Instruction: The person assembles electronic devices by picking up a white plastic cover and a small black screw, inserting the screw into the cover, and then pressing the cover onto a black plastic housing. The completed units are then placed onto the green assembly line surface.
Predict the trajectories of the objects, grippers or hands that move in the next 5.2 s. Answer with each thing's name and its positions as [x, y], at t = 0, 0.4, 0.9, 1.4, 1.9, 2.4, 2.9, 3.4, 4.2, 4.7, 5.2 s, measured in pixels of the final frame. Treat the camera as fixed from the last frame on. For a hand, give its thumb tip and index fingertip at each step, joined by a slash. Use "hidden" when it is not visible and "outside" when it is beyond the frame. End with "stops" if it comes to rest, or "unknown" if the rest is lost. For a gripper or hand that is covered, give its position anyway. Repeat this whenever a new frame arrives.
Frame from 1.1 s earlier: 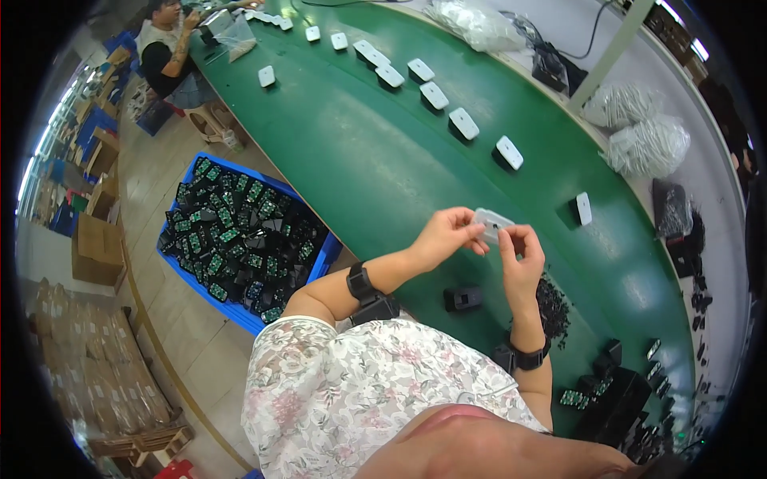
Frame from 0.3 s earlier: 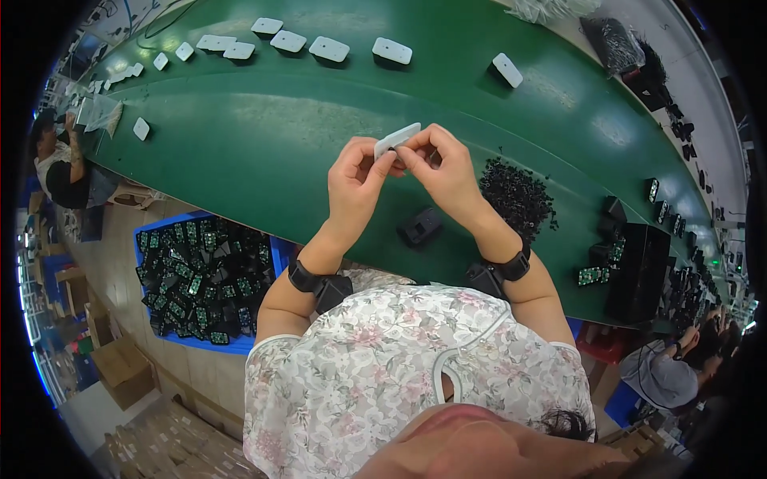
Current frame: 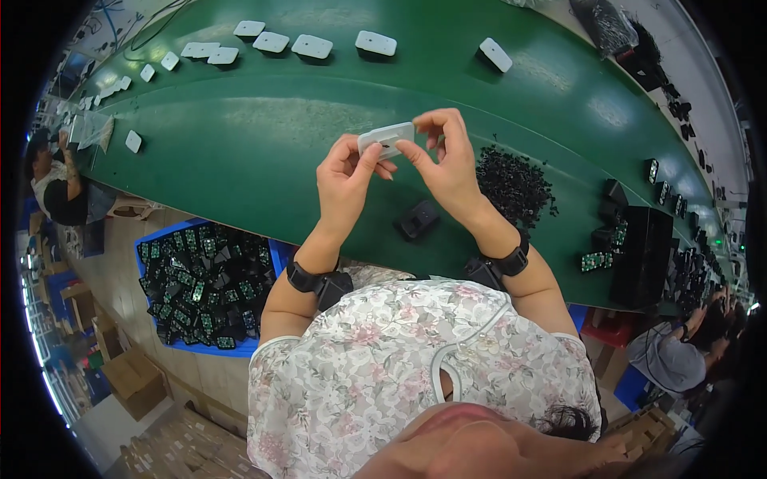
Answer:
white plastic cover: [387, 140] [400, 148] [369, 135] [374, 140] [395, 154] [399, 152] [392, 161] [428, 146] [484, 126] [592, 138] [606, 147]
black plastic housing: [614, 193] [614, 193] [614, 193] [582, 143] [467, 125] [466, 124] [398, 148] [400, 158] [492, 104] [560, 129] [596, 147]
left hand: [378, 145]/[383, 147] [393, 153]/[400, 150] [361, 109]/[364, 113] [388, 152]/[372, 116] [377, 165]/[387, 130] [380, 164]/[390, 129] [362, 160]/[385, 131] [363, 174]/[388, 150] [409, 128]/[404, 116] [174, 132]/[162, 137] [159, 128]/[142, 123]
right hand: [402, 141]/[416, 129] [410, 155]/[428, 141] [581, 171]/[579, 144] [579, 143]/[588, 131] [464, 136]/[470, 112] [476, 133]/[476, 109] [415, 158]/[403, 131] [417, 170]/[400, 143] [496, 113]/[497, 90] [593, 131]/[588, 117] [629, 137]/[629, 134]

